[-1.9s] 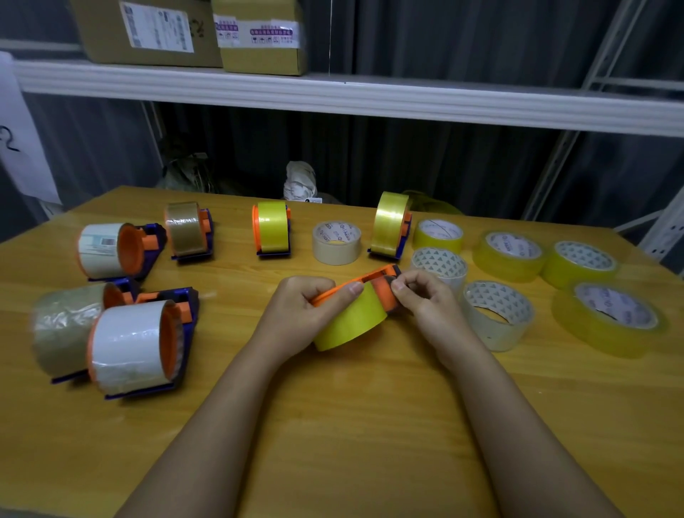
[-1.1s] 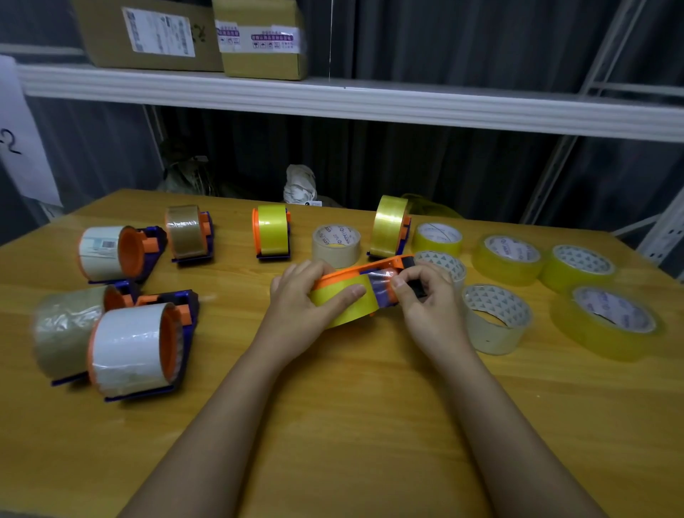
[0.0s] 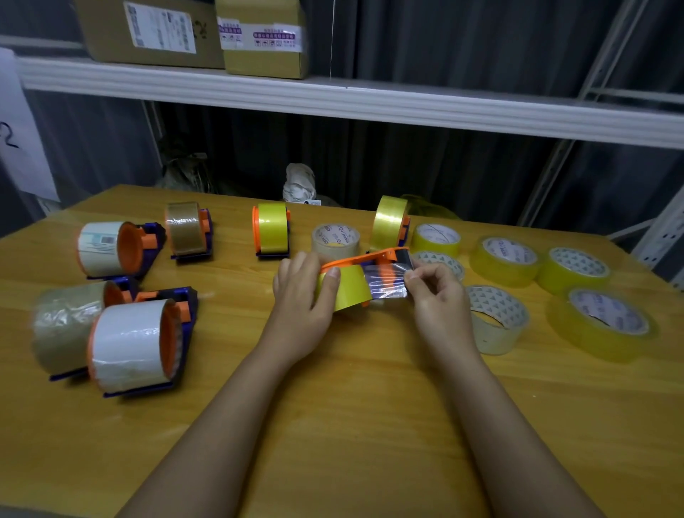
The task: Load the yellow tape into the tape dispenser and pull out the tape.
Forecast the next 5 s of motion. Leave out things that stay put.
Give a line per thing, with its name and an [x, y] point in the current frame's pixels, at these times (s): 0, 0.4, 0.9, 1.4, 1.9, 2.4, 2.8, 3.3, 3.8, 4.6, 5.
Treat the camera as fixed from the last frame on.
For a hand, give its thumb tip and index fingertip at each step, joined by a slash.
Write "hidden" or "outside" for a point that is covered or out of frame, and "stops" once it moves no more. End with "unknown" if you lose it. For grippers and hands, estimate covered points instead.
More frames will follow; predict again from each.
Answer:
left hand: [334, 268]/[331, 277] [352, 276]/[333, 279] [345, 268]/[339, 275] [350, 273]/[347, 274] [346, 273]/[344, 275] [340, 268]/[336, 274] [334, 265]/[333, 270] [324, 265]/[333, 270] [353, 267]/[328, 271] [340, 268]/[332, 264] [322, 264]/[329, 260]
right hand: [409, 271]/[409, 278] [414, 270]/[413, 276] [418, 267]/[417, 275] [421, 265]/[420, 273] [423, 259]/[422, 268] [415, 260]/[419, 270] [419, 263]/[421, 276] [434, 261]/[433, 271] [423, 260]/[415, 261] [428, 262]/[418, 265] [441, 260]/[434, 263]

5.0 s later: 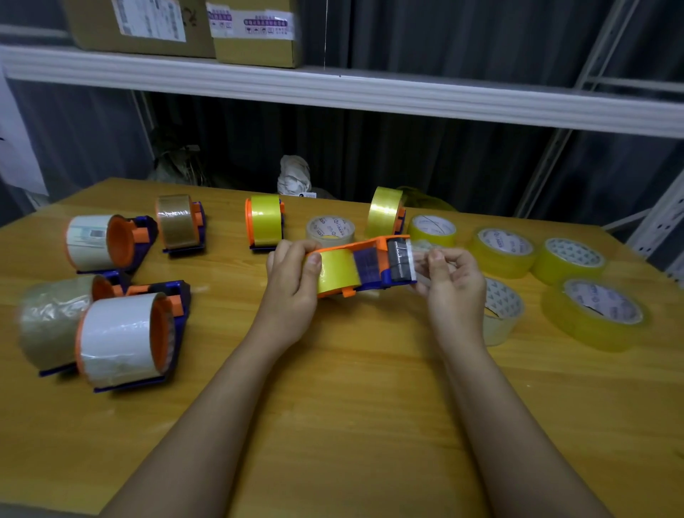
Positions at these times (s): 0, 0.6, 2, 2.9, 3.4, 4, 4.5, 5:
orange and blue dispenser with yellow tape: [355, 268] [348, 269] [347, 267] [343, 267] [333, 261] [338, 265] [344, 266] [338, 255]
left hand: [315, 255]/[323, 251] [334, 258]/[327, 251] [355, 281]/[335, 236] [347, 286]/[334, 244] [340, 280]/[321, 240] [346, 283]/[328, 244] [352, 284]/[335, 240] [348, 277]/[325, 236]
right hand: [436, 251]/[428, 253] [432, 249]/[425, 252] [427, 244]/[417, 249] [421, 243]/[431, 225] [412, 242]/[402, 240] [404, 249]/[398, 245] [397, 253]/[389, 251] [412, 249]/[398, 240]

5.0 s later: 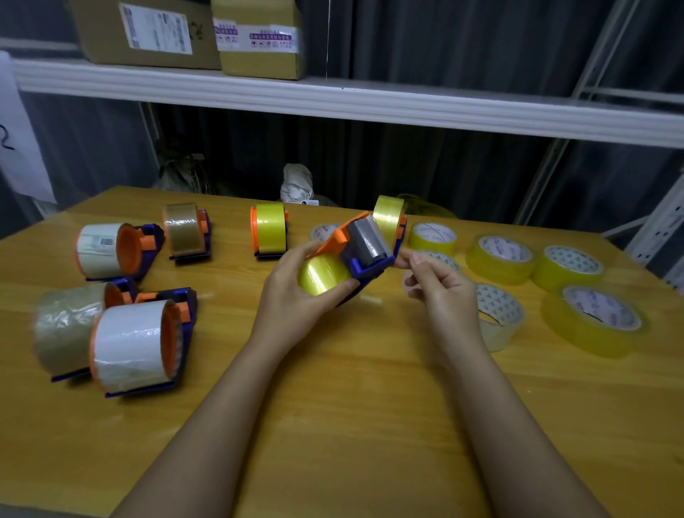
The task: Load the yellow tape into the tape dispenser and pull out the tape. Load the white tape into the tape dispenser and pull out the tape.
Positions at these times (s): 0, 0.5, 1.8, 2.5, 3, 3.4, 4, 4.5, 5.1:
orange and blue dispenser with yellow tape: [342, 262] [354, 269] [370, 262] [392, 259] [358, 269] [317, 229] [322, 224] stops
thin clear tape roll: [324, 233] [324, 233] [324, 233] [337, 250] [253, 204] [226, 190] [256, 191] [387, 286] [372, 317]
left hand: [352, 283]/[329, 243] [364, 290]/[348, 252] [323, 257]/[345, 246] [338, 253]/[335, 243] [278, 212]/[271, 208] [261, 200]/[253, 197] [286, 212]/[277, 206] [380, 291]/[388, 277] [264, 281]/[243, 261]
right hand: [414, 256]/[400, 247] [407, 252]/[390, 240] [343, 303]/[376, 250] [392, 253]/[387, 247] [372, 233]/[364, 247] [327, 192]/[326, 217] [333, 223]/[351, 222] [422, 250]/[409, 245] [301, 249]/[290, 249]

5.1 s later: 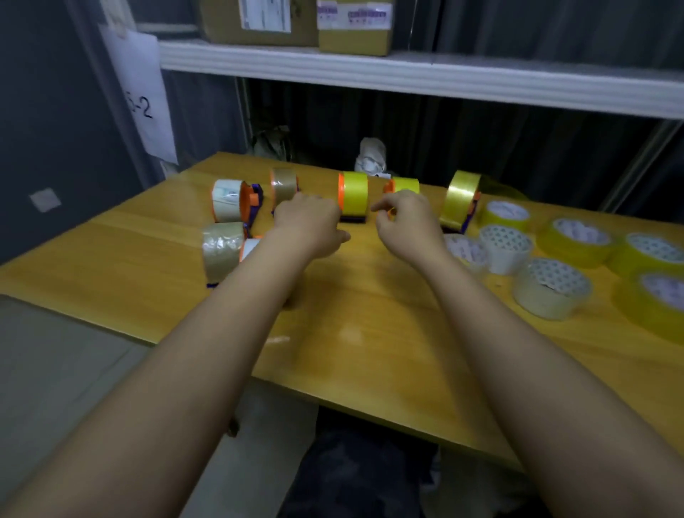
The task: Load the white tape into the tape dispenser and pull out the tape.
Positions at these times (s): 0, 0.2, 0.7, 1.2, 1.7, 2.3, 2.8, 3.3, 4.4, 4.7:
orange and blue tape dispenser: [277, 251] [277, 251] [322, 263] [386, 223] [413, 221] [411, 237] [403, 242] [407, 240] [403, 236] [400, 240]
white tape roll: [251, 249] [251, 249] [313, 242] [364, 208] [384, 213] [390, 213] [387, 218] [393, 217] stops
left hand: [352, 229]/[334, 213] [309, 249]/[278, 217] [324, 222]/[305, 193] [347, 196]/[359, 179] [365, 204]/[377, 186] [374, 208]/[382, 178] [367, 212]/[387, 175] [387, 212]/[385, 172] [377, 197]/[376, 175] [376, 197]/[372, 174]
right hand: [383, 206]/[371, 206] [308, 232]/[296, 217] [327, 223]/[319, 213] [400, 203]/[406, 164] [430, 205]/[471, 175] [407, 219]/[420, 187] [397, 234]/[408, 197] [402, 233]/[415, 200] [404, 224]/[423, 206] [402, 214]/[420, 185]

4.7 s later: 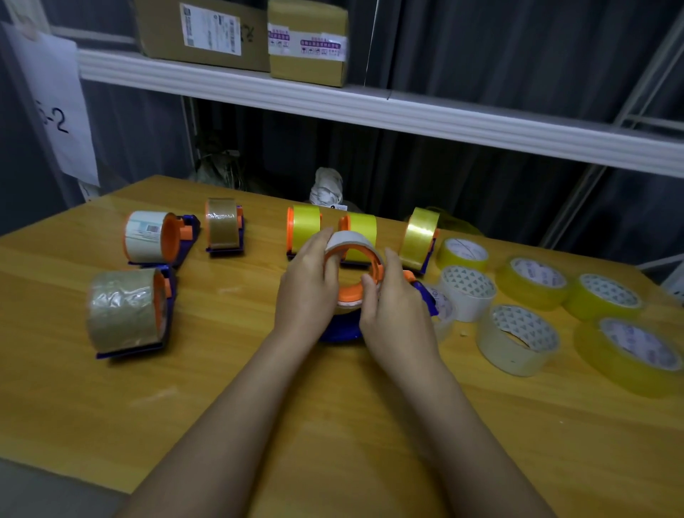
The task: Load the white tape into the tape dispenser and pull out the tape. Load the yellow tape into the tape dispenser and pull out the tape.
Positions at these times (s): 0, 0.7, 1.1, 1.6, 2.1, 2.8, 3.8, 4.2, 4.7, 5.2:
orange and blue tape dispenser: [361, 296] [412, 256] [406, 246] [403, 251] [390, 247] [398, 231] [382, 225] [392, 231] [457, 210] [542, 221]
white tape roll: [352, 268] [376, 260] [371, 269] [377, 273] [364, 272] [387, 275] [394, 264] [448, 256] [575, 290] [598, 332]
left hand: [333, 245]/[330, 218] [374, 253]/[352, 217] [374, 251]/[354, 231] [367, 255]/[359, 218] [345, 249]/[345, 230] [351, 236]/[374, 248] [343, 223]/[361, 256] [343, 197]/[360, 238] [424, 178]/[434, 218] [515, 188]/[523, 225]
right hand: [363, 267]/[383, 233] [403, 246]/[398, 225] [389, 248]/[384, 232] [382, 259]/[387, 236] [376, 273]/[387, 233] [406, 258]/[407, 235] [366, 265]/[405, 226] [428, 235]/[460, 217] [555, 278]/[579, 242] [578, 313]/[590, 279]

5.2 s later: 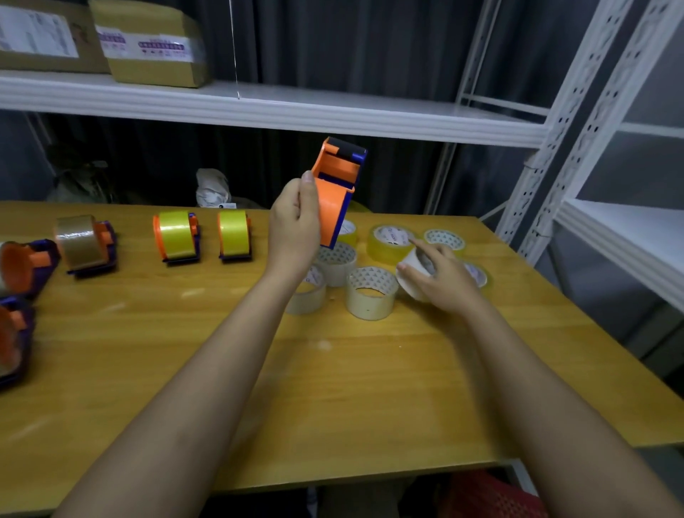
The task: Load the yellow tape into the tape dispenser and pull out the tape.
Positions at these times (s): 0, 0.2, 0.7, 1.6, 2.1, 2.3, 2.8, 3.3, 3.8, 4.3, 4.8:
orange and blue tape dispenser: [333, 198] [330, 201] [328, 195] [372, 218] [366, 215] [335, 212] [211, 239] [209, 264] [209, 274] [202, 283] [200, 275]
large yellow tape roll: [477, 279] [477, 279] [477, 279] [452, 280] [439, 237] [397, 225] [284, 252] [268, 275] [258, 281] [254, 287] [258, 284]
left hand: [308, 174]/[321, 202] [306, 178]/[319, 204] [306, 171]/[318, 200] [351, 194]/[363, 220] [341, 187]/[356, 214] [303, 183]/[323, 211] [184, 216]/[203, 247] [192, 238]/[204, 269] [185, 248]/[211, 267] [177, 254]/[200, 259] [185, 259]/[206, 271]
right hand: [401, 262]/[412, 234] [396, 254]/[407, 231] [386, 258]/[393, 237] [434, 295]/[459, 243] [418, 253]/[455, 204] [374, 236]/[407, 193] [248, 240]/[261, 235] [230, 256]/[246, 251] [214, 266]/[246, 237] [212, 267]/[239, 236] [234, 256]/[234, 251]

